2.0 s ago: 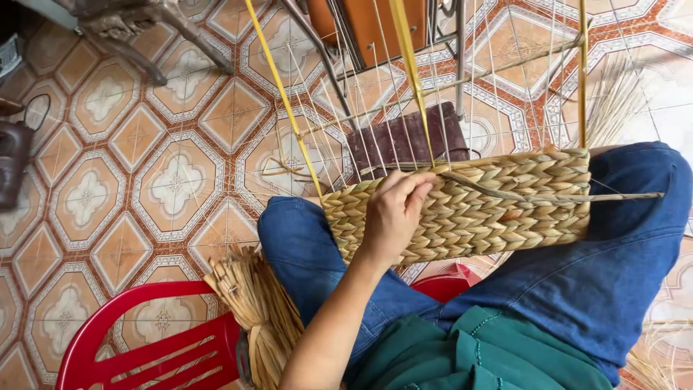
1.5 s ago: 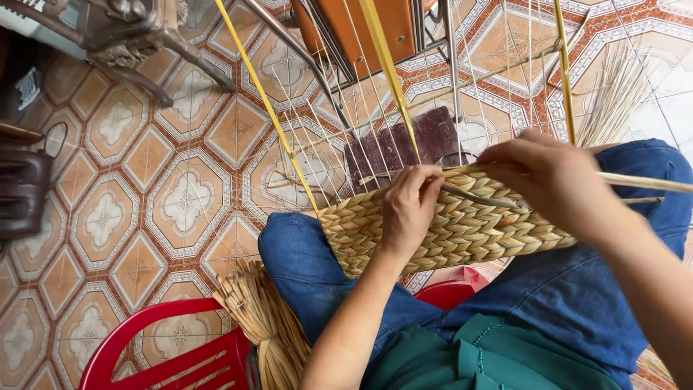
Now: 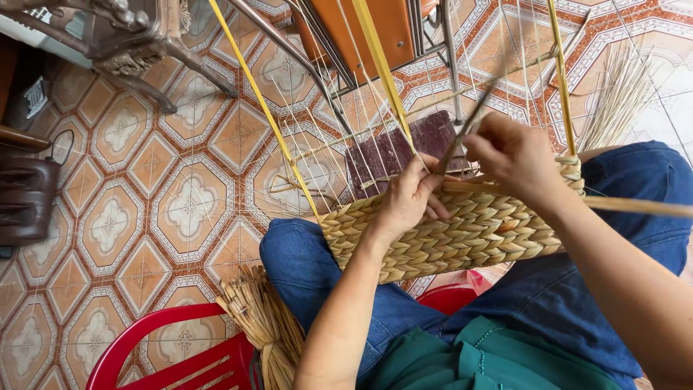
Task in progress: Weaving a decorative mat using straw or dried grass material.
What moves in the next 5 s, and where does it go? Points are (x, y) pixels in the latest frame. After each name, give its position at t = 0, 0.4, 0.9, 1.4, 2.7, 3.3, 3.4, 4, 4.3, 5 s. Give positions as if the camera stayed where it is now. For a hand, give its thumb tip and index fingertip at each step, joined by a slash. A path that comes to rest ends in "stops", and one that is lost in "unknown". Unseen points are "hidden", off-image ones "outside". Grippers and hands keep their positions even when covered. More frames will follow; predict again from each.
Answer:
short dark straw strand: (476, 110) (519, 114) (515, 163) (629, 139) (529, 209) (650, 159) (651, 140) (579, 108) (515, 167) (570, 155)
long pale straw strand: (612, 205) (515, 199) (553, 212) (637, 150) (685, 240) (661, 190) (659, 208) (564, 268) (573, 244) (659, 240)
left hand: (438, 173)/(440, 169) (454, 175)/(460, 168) (436, 172)/(434, 162) (463, 172)/(467, 166) (465, 162)/(467, 154) (480, 168)/(479, 164) (486, 171)/(483, 169) (478, 164)/(479, 164) (488, 167)/(493, 161) (481, 161)/(471, 137)
right hand: (474, 147)/(471, 142) (490, 169)/(485, 145) (557, 166)/(583, 154) (501, 178)/(502, 165) (504, 172)/(525, 164) (518, 191)/(519, 177) (513, 176)/(507, 163) (502, 166)/(501, 161) (531, 171)/(544, 155) (512, 199)/(528, 176)

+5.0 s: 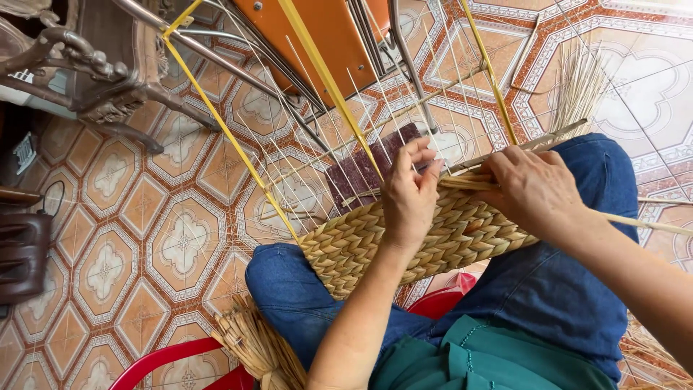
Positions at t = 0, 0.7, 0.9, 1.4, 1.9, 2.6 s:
short dark straw strand: (525, 147) (588, 188) (533, 161) (503, 188) (496, 163) (484, 127)
long pale straw strand: (617, 219) (506, 111) (216, 133) (626, 101) (620, 118) (621, 157)
left hand: (443, 164)/(431, 143) (460, 166)/(453, 167) (457, 170)/(455, 163) (464, 167)/(472, 160) (464, 163)/(456, 144) (472, 156)/(469, 152)
right hand: (479, 196)/(491, 172) (479, 172)/(471, 161) (475, 156)/(472, 138) (484, 171)/(483, 146) (495, 183)/(502, 166) (490, 148)/(489, 140)

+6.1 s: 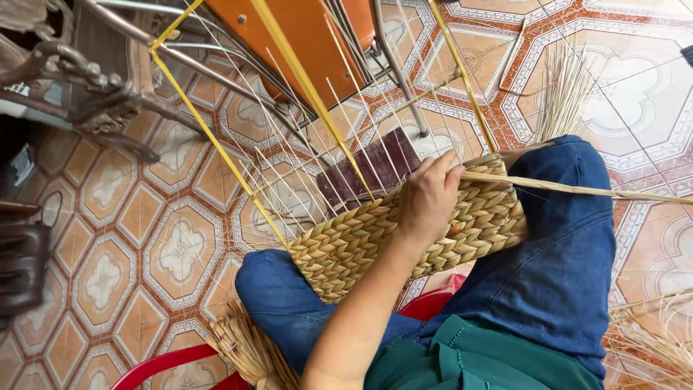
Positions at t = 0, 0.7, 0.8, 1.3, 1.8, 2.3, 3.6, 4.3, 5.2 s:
long pale straw strand: (574, 190) (436, 269) (413, 275) (643, 134) (520, 53) (646, 103) (628, 162) (630, 173) (552, 158)
thick golden straw strand: hidden (605, 120) (610, 132) (627, 149) (632, 187) (554, 203) (457, 83) (460, 94) (550, 108)
left hand: (463, 168)/(455, 152) (461, 184)/(456, 179) (457, 177)/(450, 171) (461, 163)/(465, 152) (455, 162)/(455, 162) (466, 157)/(473, 152) (481, 150)/(473, 151) (464, 135)/(473, 139) (464, 137)/(461, 131)
right hand: (647, 176)/(628, 154) (462, 168)/(461, 154) (455, 168)/(465, 157) (506, 171)/(509, 162) (468, 140)/(471, 134) (502, 143)/(504, 134) (469, 136)/(472, 122) (509, 109)/(499, 101) (603, 65)/(601, 65)

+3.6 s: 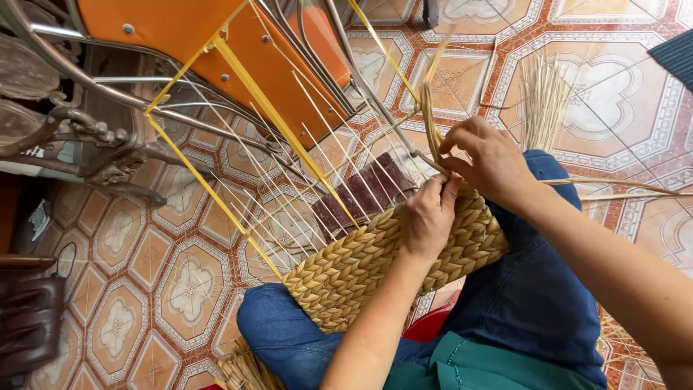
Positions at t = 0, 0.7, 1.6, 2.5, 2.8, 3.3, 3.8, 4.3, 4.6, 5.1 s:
woven straw mat on yellow frame: (398, 251) (400, 251) (400, 253) (396, 250) (400, 262) (396, 252) (398, 264) (393, 265) (398, 268) (393, 261)
long pale straw strand: (596, 181) (603, 188) (527, 178) (629, 191) (616, 165) (476, 154) (426, 152) (431, 173) (433, 185) (437, 204)
thick golden straw strand: (429, 114) (436, 120) (527, 125) (323, 218) (326, 218) (327, 203) (334, 195) (402, 239) (427, 257) (363, 217)
left hand: (457, 177)/(450, 177) (442, 161)/(451, 163) (442, 163)/(439, 156) (467, 167)/(462, 159) (465, 172)/(460, 169) (448, 158)/(441, 153) (447, 178)/(431, 179) (440, 221)/(439, 228) (437, 234)/(452, 233) (452, 188)/(448, 171)
right hand: (446, 162)/(447, 149) (484, 131)/(474, 124) (571, 82)/(570, 82) (488, 178)/(489, 166) (488, 172)/(486, 167) (482, 171)/(473, 162) (482, 187)/(469, 161) (461, 185)/(444, 175) (455, 188)/(446, 176) (457, 167)/(452, 158)

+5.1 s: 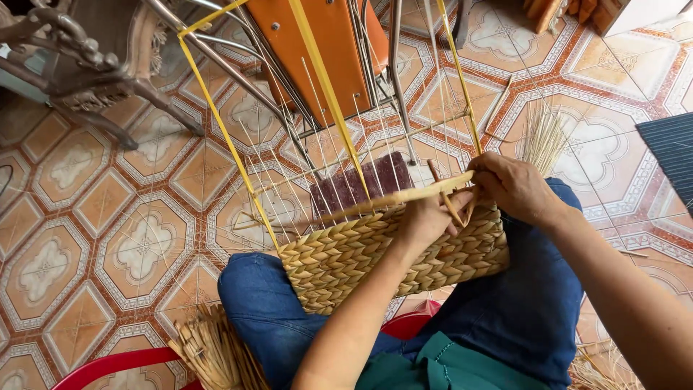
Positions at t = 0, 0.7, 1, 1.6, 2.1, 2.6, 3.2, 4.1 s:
long pale straw strand: (449, 206) (447, 235) (444, 235) (470, 186) (397, 158) (437, 142) (441, 202) hidden
thick golden straw strand: (374, 204) (353, 178) (346, 186) (342, 235) (310, 225) (335, 234) (340, 238) (369, 167)
left hand: (469, 194)/(466, 178) (457, 182)/(465, 170) (448, 190)/(437, 178) (457, 210)/(455, 186) (473, 211)/(455, 198) (453, 180)/(448, 176) (428, 210)/(419, 194) (429, 194)/(434, 187)
right hand: (478, 175)/(474, 166) (472, 184)/(468, 171) (471, 183)/(466, 168) (473, 177)/(467, 164) (460, 187)/(460, 178) (464, 176)/(466, 169) (456, 183)/(456, 175) (447, 186)/(448, 178)

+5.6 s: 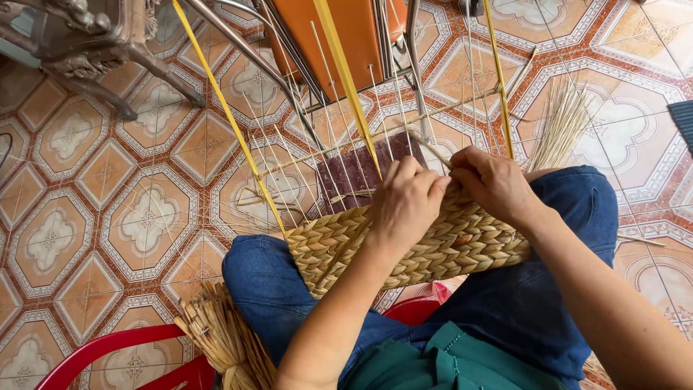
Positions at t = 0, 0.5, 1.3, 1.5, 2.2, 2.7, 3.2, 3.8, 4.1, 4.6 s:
long pale straw strand: (431, 149) (426, 166) hidden hidden hidden hidden hidden hidden hidden hidden
thick golden straw strand: (349, 249) (396, 279) (410, 238) (410, 237) (406, 239) (410, 236) (406, 250) (402, 268) hidden hidden
flat tapered straw strand: hidden hidden hidden hidden hidden (178, 309) (323, 273) (328, 261) (336, 275) hidden
left hand: (449, 180)/(436, 177) (458, 192)/(460, 164) (377, 219)/(376, 198) (264, 256)/(260, 250) (254, 337)/(246, 338) (181, 319)/(175, 307) (448, 201)/(446, 185) (454, 177)/(452, 168) (453, 178)/(447, 177) (419, 203)/(427, 180)
right hand: (456, 171)/(456, 162) (452, 178)/(452, 166) (457, 174)/(456, 154) (457, 173)/(457, 158) (456, 168)/(455, 157) (462, 160)/(459, 148) (455, 168)/(456, 160) (473, 184)/(476, 177) (467, 189)/(469, 181) (459, 158)/(461, 155)

